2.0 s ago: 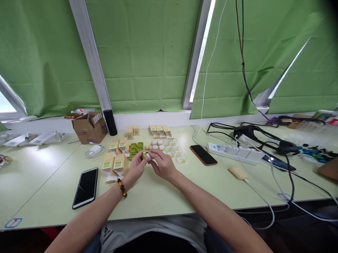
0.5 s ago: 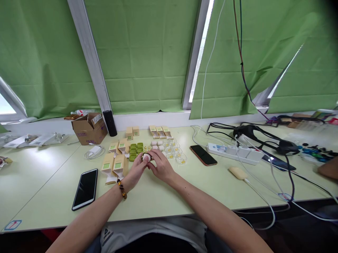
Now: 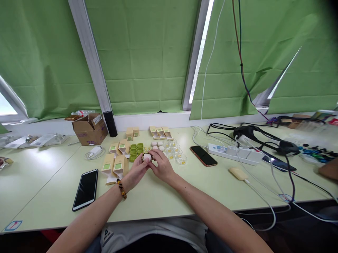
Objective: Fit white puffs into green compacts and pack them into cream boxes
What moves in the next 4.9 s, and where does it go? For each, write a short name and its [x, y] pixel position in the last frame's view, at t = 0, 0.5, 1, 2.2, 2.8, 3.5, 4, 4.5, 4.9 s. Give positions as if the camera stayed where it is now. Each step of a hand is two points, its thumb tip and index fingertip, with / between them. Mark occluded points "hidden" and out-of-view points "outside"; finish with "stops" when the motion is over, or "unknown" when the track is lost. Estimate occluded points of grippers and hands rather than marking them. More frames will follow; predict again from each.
green compact: [145, 156] [148, 155] [142, 150] [143, 153] [142, 153] [139, 153] stops
white puff: [147, 157] [148, 155] [146, 150] hidden [145, 155] [139, 153] [139, 153] [142, 153] [142, 151]
clear plastic compact cover: [182, 160] [182, 160] [182, 160] hidden [173, 160] [158, 151] stops
left hand: [148, 158]/[150, 155] [144, 154]/[146, 154] [143, 154]/[140, 147] [147, 156]/[141, 147] [140, 150]/[143, 152] [134, 148]/[136, 151] [135, 148]/[137, 151] [136, 148]/[138, 151] [138, 150]/[137, 148]
right hand: [149, 161]/[147, 151] [148, 159]/[150, 150] [154, 163]/[155, 161] [167, 157]/[166, 155] [173, 159]/[172, 161] [160, 148]/[161, 145] [163, 144]/[156, 144] [168, 140]/[159, 147] [161, 145]/[160, 148]

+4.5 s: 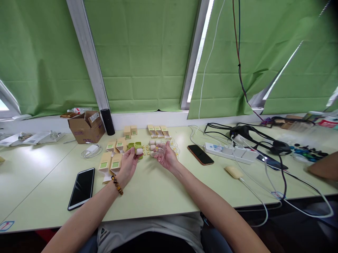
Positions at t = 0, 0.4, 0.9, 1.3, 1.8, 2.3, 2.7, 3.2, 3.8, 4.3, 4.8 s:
green compact: [137, 151] [137, 150] [140, 149] [142, 150] [145, 151] [148, 150] [147, 153] [148, 153] [146, 152] stops
clear plastic compact cover: [158, 151] [155, 152] [152, 152] [150, 154] [150, 155] [151, 154] [150, 156] [148, 156] [147, 156] stops
left hand: [134, 147]/[136, 149] [136, 148]/[135, 146] [138, 150]/[138, 145] [142, 154]/[141, 145] [144, 155]/[144, 147] [146, 158]/[142, 146] [147, 157]/[140, 149] [144, 154]/[143, 148] [145, 155]/[143, 148] [143, 153]/[142, 146] [144, 154]/[140, 146]
right hand: [166, 138]/[157, 146] [159, 143]/[158, 147] [148, 156]/[152, 146] [145, 160]/[151, 150] [144, 161]/[150, 151] [146, 158]/[153, 148] [145, 160]/[151, 150] [146, 160]/[148, 149] [146, 159]/[149, 148] [145, 159]/[150, 147] [148, 155]/[149, 146]

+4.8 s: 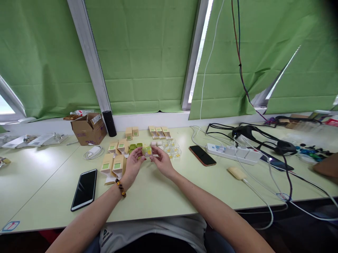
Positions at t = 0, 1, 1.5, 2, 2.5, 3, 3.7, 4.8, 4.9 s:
green compact: [148, 150] [151, 150] [149, 152] [148, 153] [144, 158] [150, 168] stops
clear plastic compact cover: [149, 155] [152, 154] [152, 156] [149, 157] [146, 162] [151, 172] stops
cream box with green label: [153, 131] [153, 131] [153, 131] [153, 131] [153, 131] [153, 131] [153, 131] [142, 125] [135, 132]
left hand: [145, 155]/[142, 148] [146, 156]/[144, 150] [148, 157]/[146, 153] [146, 156]/[143, 150] [147, 162]/[147, 153] [150, 172]/[154, 166] [151, 173]/[155, 164] unknown
right hand: [150, 156]/[150, 147] [157, 149]/[155, 148] [153, 153]/[151, 152] [147, 160]/[149, 151] [155, 158]/[152, 149] [161, 150]/[158, 147] [157, 139]/[157, 140] [154, 149]/[147, 143] [152, 157]/[145, 150]

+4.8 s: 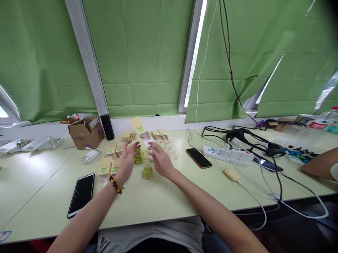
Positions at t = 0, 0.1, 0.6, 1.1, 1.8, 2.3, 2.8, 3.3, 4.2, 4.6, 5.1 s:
cream box with green label: [140, 129] [133, 136] [134, 140] [143, 146] [148, 147] [146, 148] [147, 149] [163, 150] [147, 147] [145, 148] [148, 147]
right hand: [152, 153]/[146, 147] [151, 160]/[144, 153] [150, 165]/[143, 161] [153, 157]/[150, 147] [153, 158]/[150, 149] [151, 160]/[149, 150] [152, 159]/[155, 151] [168, 144]/[158, 146] [151, 159]/[151, 150] [150, 158]/[148, 146] [153, 154]/[151, 146]

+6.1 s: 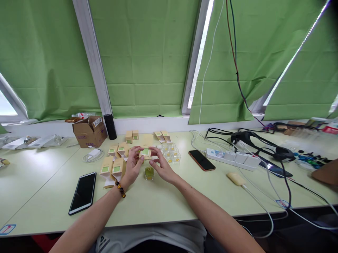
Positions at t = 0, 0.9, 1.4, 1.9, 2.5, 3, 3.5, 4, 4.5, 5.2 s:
green compact: [149, 171] [149, 171] [149, 171] [149, 172] [155, 166] [155, 166] [155, 165] [156, 165] [156, 164] [154, 153]
clear plastic compact cover: [149, 177] [149, 177] [149, 177] [149, 177] [155, 171] [155, 171] [155, 170] [156, 170] [156, 169] [153, 159]
cream box with green label: [145, 150] [148, 151] [144, 150] [140, 153] [144, 163] [144, 164] [145, 166] stops
left hand: [144, 156]/[144, 150] [146, 159]/[145, 154] [147, 159]/[138, 145] [139, 155]/[132, 144] [142, 164]/[142, 151] [142, 158]/[138, 152] [144, 160]/[140, 153] [143, 160]/[144, 161] [143, 160]/[145, 155] [145, 160]/[146, 158]
right hand: [150, 160]/[149, 149] [151, 158]/[150, 151] [146, 167]/[142, 157] [148, 182]/[146, 165] [156, 173]/[154, 161] [156, 173]/[154, 160] [157, 169]/[155, 160] [157, 170]/[155, 162] [158, 169]/[157, 164] [154, 158]/[152, 149]

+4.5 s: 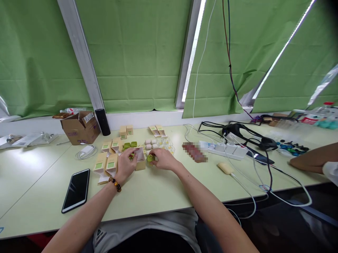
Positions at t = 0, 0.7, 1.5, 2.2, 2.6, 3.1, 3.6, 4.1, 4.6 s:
green compact: [151, 158] [147, 148] [146, 149] [144, 156] [143, 158] [142, 161] [143, 161] [143, 161] hidden
clear plastic compact cover: [151, 163] [147, 154] [146, 155] hidden hidden hidden hidden hidden hidden
right hand: [152, 163]/[151, 158] [148, 153]/[146, 144] [147, 155]/[145, 146] [147, 154]/[147, 155] [146, 155]/[144, 156] [144, 158]/[143, 159] [144, 157]/[144, 157] [150, 154]/[152, 148] [145, 158]/[148, 150]

